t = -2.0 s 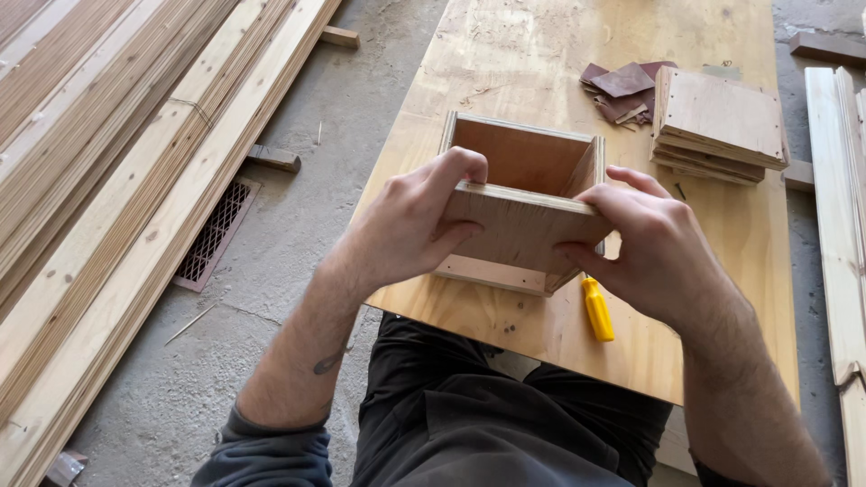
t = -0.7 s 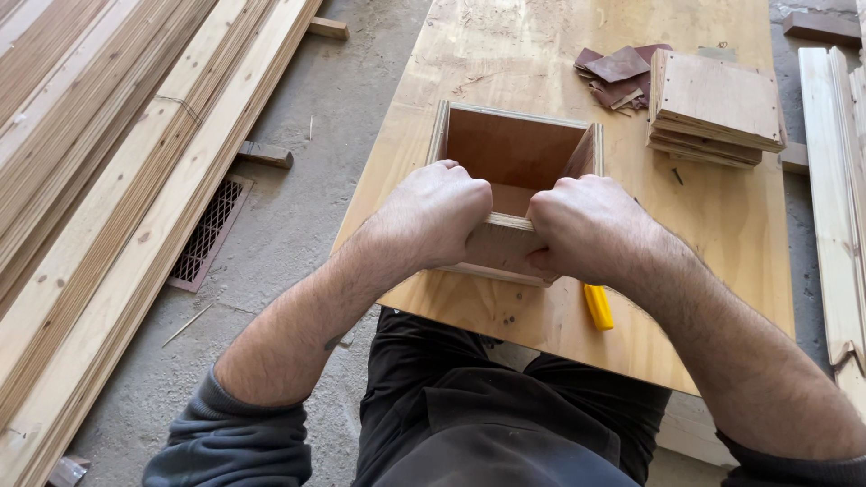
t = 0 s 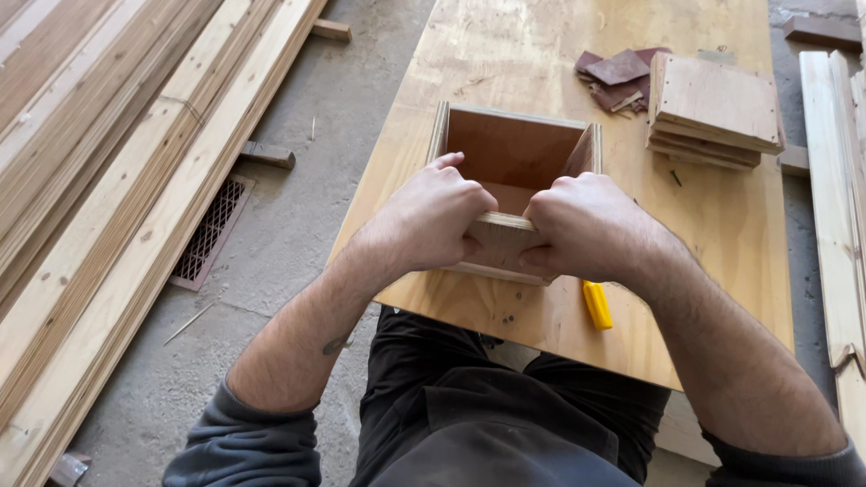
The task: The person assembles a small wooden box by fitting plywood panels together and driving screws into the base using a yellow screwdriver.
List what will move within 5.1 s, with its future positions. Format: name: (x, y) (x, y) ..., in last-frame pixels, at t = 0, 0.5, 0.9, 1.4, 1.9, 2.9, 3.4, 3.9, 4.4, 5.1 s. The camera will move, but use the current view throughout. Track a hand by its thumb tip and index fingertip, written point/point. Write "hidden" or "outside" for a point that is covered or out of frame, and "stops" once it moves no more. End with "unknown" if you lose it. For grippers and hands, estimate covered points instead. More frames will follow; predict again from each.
plywood side panel: (503, 243) (501, 245) (502, 247) (482, 249) (477, 291) (515, 250) (501, 211) (498, 210) (491, 234) (490, 263)
left hand: (472, 257)/(474, 231) (474, 256)/(471, 230) (475, 255)/(470, 229) (475, 152)/(480, 93) (438, 178)/(471, 105) (446, 156)/(471, 100) (444, 166)/(470, 102) (447, 157)/(462, 98) (447, 158)/(468, 101) (415, 224)/(458, 209)
right hand: (521, 270)/(557, 248) (521, 269)/(552, 242) (524, 269)/(550, 242) (510, 270)/(540, 260) (474, 321)/(459, 283) (551, 269)/(526, 238) (530, 220)/(520, 178) (512, 214)/(506, 192) (512, 232)/(508, 222) (506, 269)/(498, 243)

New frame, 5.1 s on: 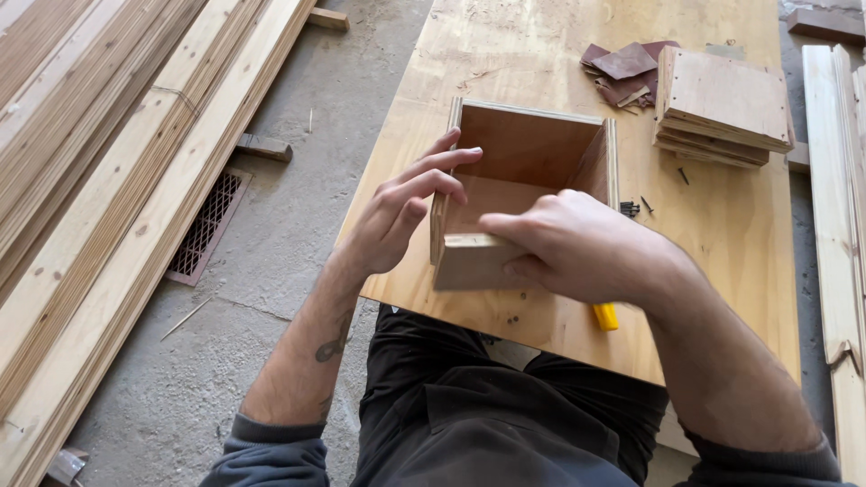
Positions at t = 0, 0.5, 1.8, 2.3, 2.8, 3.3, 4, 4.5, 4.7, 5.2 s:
open plywood box: (524, 187) (523, 209) (528, 188) (532, 190) (533, 195) (534, 194) (528, 190) stops
plywood side panel: (498, 264) (534, 182) (507, 225) (506, 232) (498, 243) (502, 246) (498, 242) (498, 243) (493, 244) (488, 244)
left hand: (424, 226)/(467, 208) (455, 249)/(462, 187) (501, 254)/(456, 156) (437, 235)/(460, 160) (392, 220)/(471, 161) (505, 213)/(475, 112) (472, 195)/(435, 136) (467, 195)/(437, 135) (466, 199)/(438, 138) (458, 195)/(436, 135)
right hand: (514, 270)/(506, 244) (560, 194)/(575, 168) (513, 234)/(505, 205) (508, 250)/(515, 218) (510, 255)/(513, 223) (510, 256)/(509, 224) (495, 248)/(510, 218) (487, 251)/(498, 219) (484, 252)/(498, 228) (486, 258)/(500, 240)

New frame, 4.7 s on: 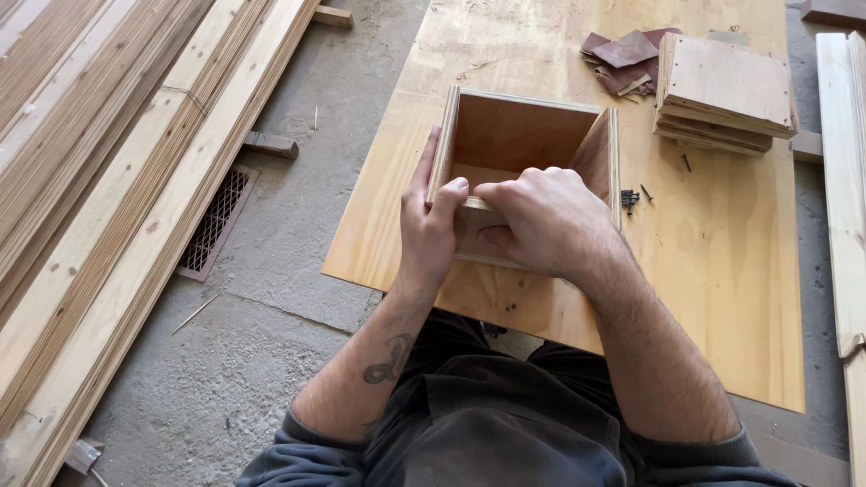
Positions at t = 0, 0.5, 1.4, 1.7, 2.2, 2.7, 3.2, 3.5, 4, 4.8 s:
open plywood box: (524, 173) (522, 175) (514, 174) (521, 168) (511, 166) (501, 166) (501, 169) (499, 170) (500, 174) (493, 178)
plywood side panel: (490, 230) (485, 230) (460, 202) (457, 182) (443, 173) (429, 174) (429, 177) (429, 176) (459, 159) (433, 172)
left hand: (462, 184)/(435, 125) (454, 181)/(432, 123) (498, 207)/(481, 229) (472, 225)/(477, 234) (524, 243)/(517, 202) (502, 255)/(477, 228) (499, 259)/(467, 242) (500, 258)/(459, 246) (539, 259)/(523, 179) (491, 302)/(479, 233)
right hand: (481, 238)/(496, 215) (483, 245)/(497, 227) (623, 199)/(603, 147) (591, 241)/(566, 166) (559, 227)/(557, 168) (556, 229)/(553, 171) (557, 229)/(554, 171) (560, 229)/(558, 171) (557, 220)/(558, 169) (544, 254)/(533, 226)

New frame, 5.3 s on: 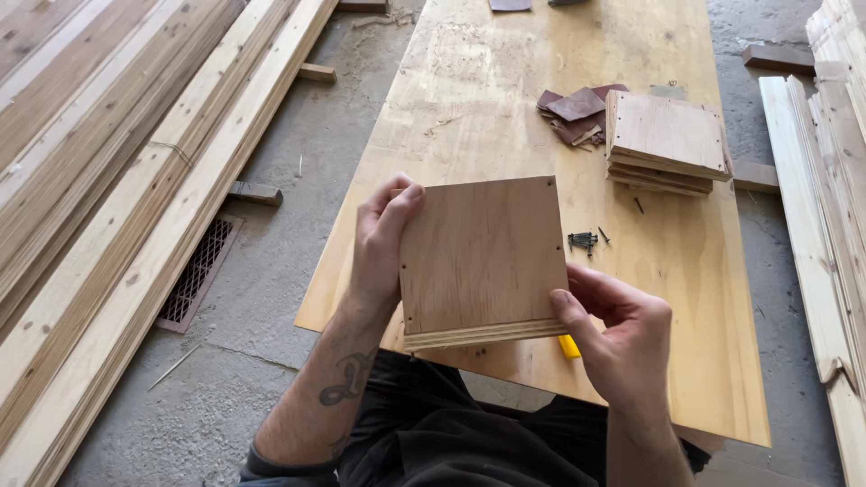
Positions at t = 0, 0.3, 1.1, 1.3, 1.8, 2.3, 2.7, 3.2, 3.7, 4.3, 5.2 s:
open plywood box: (483, 264) (481, 254) (488, 245) (495, 242) (488, 243) (490, 232) stops
black screw: (604, 237) (604, 237) (604, 237) (604, 237) (628, 213) (579, 174) (560, 173) stops
left hand: (418, 188)/(415, 217) (421, 175)/(423, 201) (522, 296)/(541, 266) (550, 303)/(546, 265) stops
right hand: (555, 295)/(562, 262) (560, 285)/(566, 264) (590, 278)/(618, 205) (619, 239)/(620, 234) (628, 218)/(629, 219) (590, 175)/(581, 163) (560, 175)/(558, 167) (543, 187)/(583, 184) (555, 176)/(581, 175) (610, 165)/(608, 200) (630, 259)/(639, 267)

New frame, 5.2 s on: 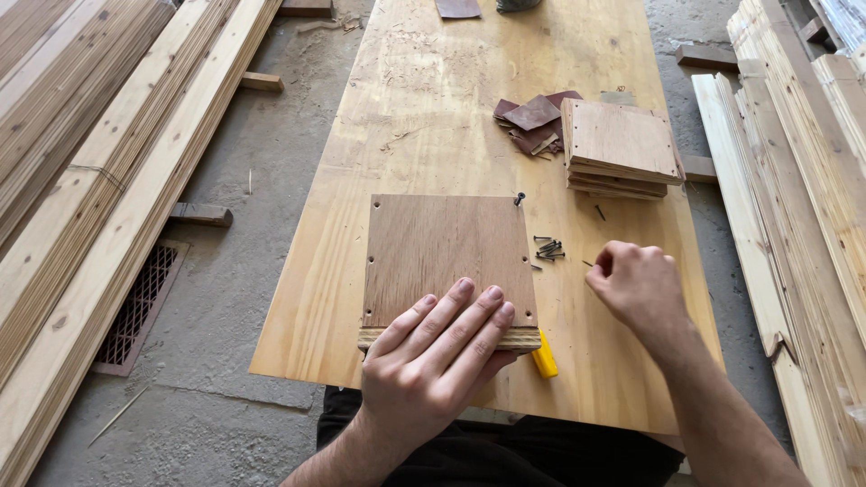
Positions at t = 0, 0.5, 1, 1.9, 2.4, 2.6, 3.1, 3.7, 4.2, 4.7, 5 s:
black screw: (589, 264) (529, 260) stops
right hand: (591, 268)/(600, 275) (555, 251)/(542, 252) (533, 270)/(531, 252) (507, 262)/(557, 250) (538, 217)/(547, 202) (562, 215)/(557, 230) (545, 295)/(545, 293) (541, 299)/(545, 294) (514, 309)/(527, 305) (523, 311)/(507, 310) (511, 312)/(517, 309)

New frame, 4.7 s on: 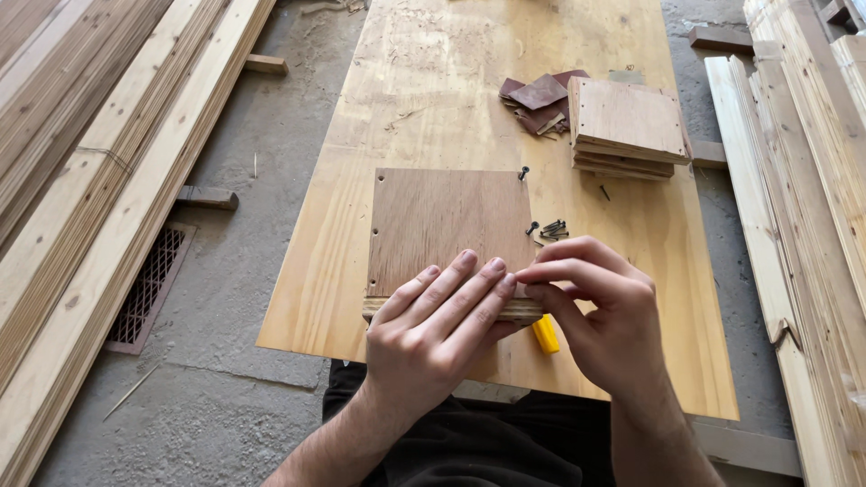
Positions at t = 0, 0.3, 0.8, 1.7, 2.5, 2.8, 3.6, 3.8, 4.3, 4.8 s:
yellow screwdriver: (545, 333) (545, 333) (550, 323) (643, 49) (623, 48) (615, 56) (609, 67) (601, 52) (591, 65) (584, 55)
left hand: (507, 307)/(510, 278) (511, 305)/(511, 276) (522, 312)/(513, 280) (524, 314)/(518, 278) (552, 334)/(520, 265) (534, 332)/(515, 268) (543, 326)/(518, 251) (539, 325)/(517, 250) (541, 328)/(518, 251) (546, 342)/(518, 249)
right hand: (529, 283)/(513, 281) (517, 284)/(524, 282) (542, 337)/(547, 294) (680, 17)/outside (655, 5)/outside (648, 13)/outside (614, 13)/outside outside/(609, 0) outside (606, 16)/outside

